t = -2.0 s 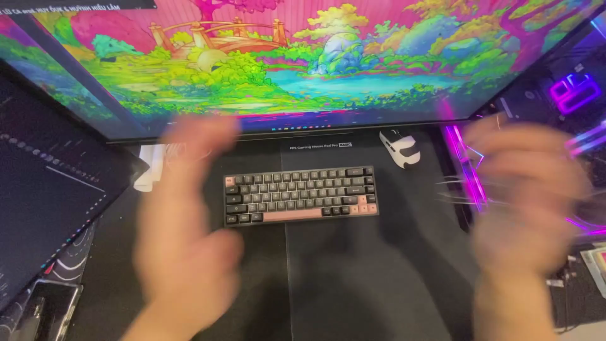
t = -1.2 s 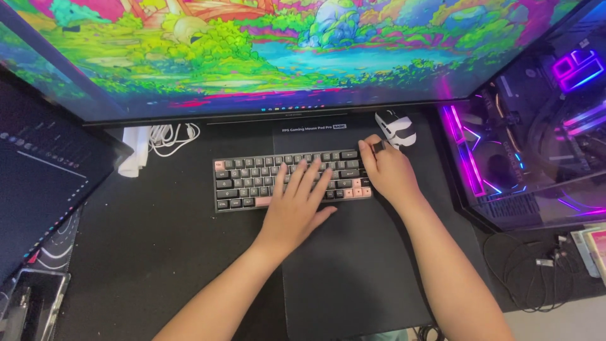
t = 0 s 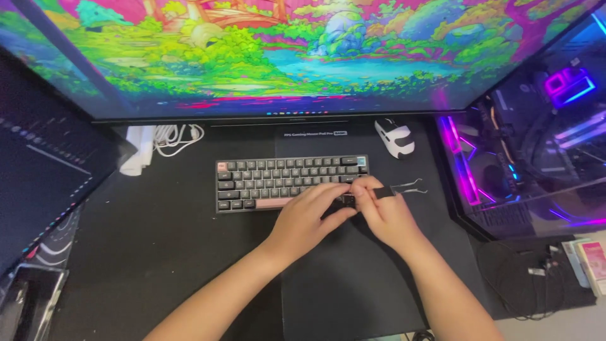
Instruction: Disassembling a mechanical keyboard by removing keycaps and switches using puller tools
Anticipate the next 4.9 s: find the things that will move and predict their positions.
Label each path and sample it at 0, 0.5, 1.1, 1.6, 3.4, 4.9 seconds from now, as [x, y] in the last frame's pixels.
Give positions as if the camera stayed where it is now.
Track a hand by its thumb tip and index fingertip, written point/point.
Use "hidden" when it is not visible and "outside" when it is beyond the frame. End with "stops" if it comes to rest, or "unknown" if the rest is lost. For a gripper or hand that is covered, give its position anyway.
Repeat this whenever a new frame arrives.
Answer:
wire keycap puller with black handle: [383, 192] [377, 195] [430, 171] [392, 185] [214, 136] [313, 219]
black keycap: [347, 199] [342, 203] [369, 225] [363, 224] stops
pink keycap: [222, 167] [222, 167] [222, 167] [222, 167] hidden [256, 231]
left hand: [350, 213]/[351, 186] [344, 213]/[338, 200] [367, 231]/[365, 221] [273, 198]/[271, 197] outside/[218, 331] [253, 238]/[253, 235]
right hand: [359, 189]/[351, 193] [349, 197]/[350, 192] [411, 156]/[399, 163] [381, 173]/[367, 172] [214, 146]/[225, 156] [292, 217]/[285, 212]

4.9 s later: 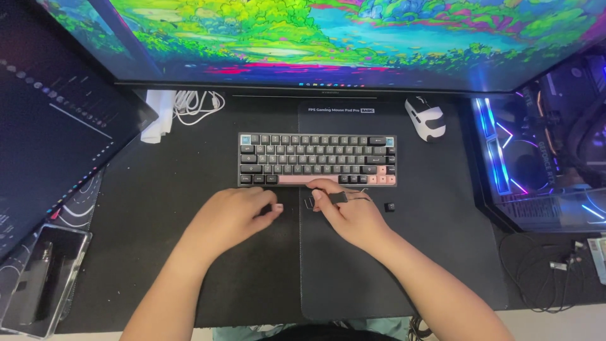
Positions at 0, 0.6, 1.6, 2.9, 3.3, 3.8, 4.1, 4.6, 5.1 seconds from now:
wire keycap puller with black handle: [337, 198] [344, 192] [277, 130] [298, 154] [338, 195] [339, 194] [336, 198] [327, 203] [330, 202]
pink keycap: [278, 207] [271, 205] [266, 205] [266, 205] hidden hidden hidden hidden hidden
black keycap: [256, 139] [256, 139] [256, 139] [276, 172] [284, 182] [295, 196] [301, 203] [292, 210] [276, 203]
left hand: [275, 213]/[275, 210] [265, 213]/[268, 202] [237, 160]/[233, 149] [274, 180]/[275, 164] [299, 210]/[306, 196] [302, 213]/[310, 201] [298, 214]/[298, 199] [293, 219]/[292, 207] [280, 213]/[273, 199]
right hand: [317, 194]/[308, 189] [324, 185]/[318, 184] [264, 128]/[263, 131] [272, 153]/[281, 175] [315, 188]/[307, 197] [316, 186]/[307, 182] [313, 190]/[303, 185] [308, 197]/[299, 189] [309, 197]/[302, 189]

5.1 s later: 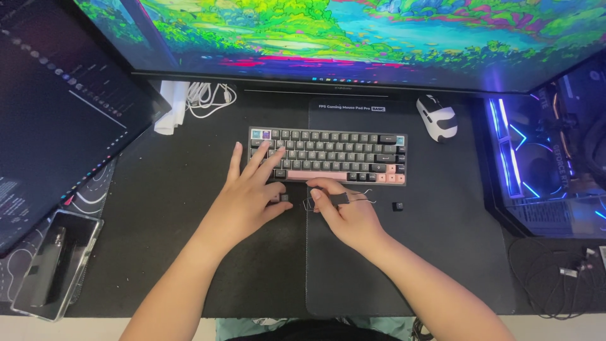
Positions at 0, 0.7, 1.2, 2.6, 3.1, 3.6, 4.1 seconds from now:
wire keycap puller with black handle: [338, 199] [339, 195] [350, 173] [320, 160] [350, 205] [350, 195] [379, 191]
black keycap: [276, 134] [276, 134] [276, 134] [294, 180] [315, 204] [317, 200] [299, 200]
left hand: [288, 208]/[282, 194] [279, 209]/[278, 199] [281, 207]/[282, 197] [298, 188]/[291, 155] [317, 213]/[321, 193] [314, 208]/[313, 196] [300, 208]/[299, 195]
right hand: [318, 193]/[310, 186] [318, 190]/[312, 185] [321, 171]/[320, 170] [296, 157]/[300, 179] [327, 197]/[325, 182] [329, 187]/[324, 174] [368, 171]/[340, 165]

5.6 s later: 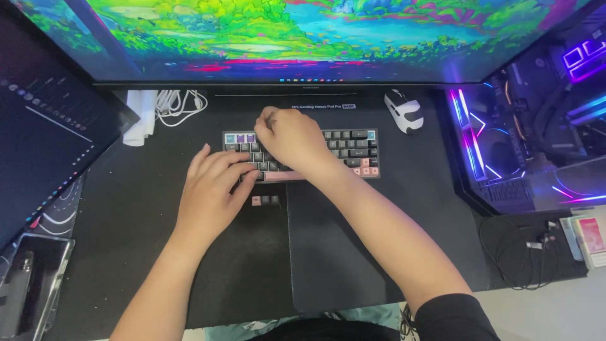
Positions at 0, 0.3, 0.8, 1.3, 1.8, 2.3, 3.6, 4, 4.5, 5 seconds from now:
wire keycap puller with black handle: [269, 123] [258, 116] [272, 110] [314, 178] [348, 196] [353, 194] [350, 197] [350, 176] [291, 124] [281, 118]
black keycap: hidden hidden [257, 140] [288, 186] [284, 197] stops
left hand: [258, 176]/[254, 170] [257, 175]/[253, 169] [249, 168]/[245, 155] [286, 194]/[286, 180] [284, 203]/[279, 192] [280, 206]/[275, 196] [274, 207]/[270, 194] [275, 209]/[275, 190] [264, 186]/[267, 162] [260, 180]/[258, 161]
right hand: [261, 121]/[265, 132] [254, 123]/[259, 132] [255, 117]/[262, 133] [293, 173]/[295, 185] [324, 184]/[320, 194] [327, 183]/[322, 188] [324, 187]/[320, 187] [321, 167]/[318, 160] [275, 122]/[275, 127] [268, 124]/[276, 131]

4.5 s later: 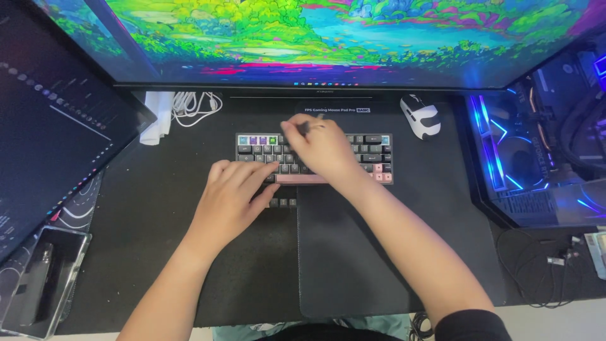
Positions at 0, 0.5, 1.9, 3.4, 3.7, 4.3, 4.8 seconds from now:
wire keycap puller with black handle: [304, 128] [294, 121] [348, 208] [375, 190] [377, 189] [318, 135] [298, 120]
black keycap: [282, 140] hidden [317, 212] [302, 201] stops
black keycap: [292, 140] [292, 140] [292, 140] [292, 140] [292, 140] [292, 140] [300, 161]
left hand: [275, 190]/[279, 166] [271, 184]/[270, 164] [313, 219]/[316, 206] [301, 209]/[299, 195] [300, 209]/[298, 194] [279, 190]/[276, 162] [280, 190]/[277, 165]
right hand: [288, 125]/[287, 131] [281, 127]/[288, 134] [320, 200]/[316, 191] [368, 174]/[339, 180] [368, 169]/[341, 172] [304, 130]/[301, 133] [287, 123]/[296, 138]

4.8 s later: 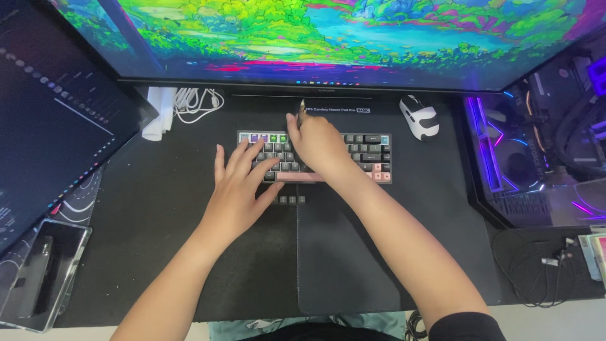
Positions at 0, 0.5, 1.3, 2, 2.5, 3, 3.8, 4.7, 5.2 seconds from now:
wire keycap puller with black handle: [300, 117] [340, 175] [358, 195] [377, 190] [382, 190] [379, 167] [312, 133] [349, 194] [359, 193]
black keycap: [302, 158] [311, 182] [323, 195] [313, 198] [311, 198] [310, 200] [310, 200] hidden hidden
black keycap: [303, 136] [303, 136] [303, 136] [303, 136] [303, 136] [303, 136] hidden [317, 197] [325, 203]
left hand: [281, 186]/[278, 161] [312, 195]/[315, 173] [324, 203]/[325, 188] [313, 206]/[312, 194] [312, 206]/[309, 194] [275, 162]/[277, 154] [272, 158]/[274, 146] [318, 204]/[321, 183] [324, 209]/[325, 194]
right hand: [289, 120]/[298, 136] [316, 164]/[319, 188] [334, 188]/[331, 179] [353, 174]/[346, 166] [376, 174]/[350, 164] [360, 156]/[353, 148] [302, 131]/[302, 135] [326, 183]/[323, 196] [336, 191]/[332, 187]

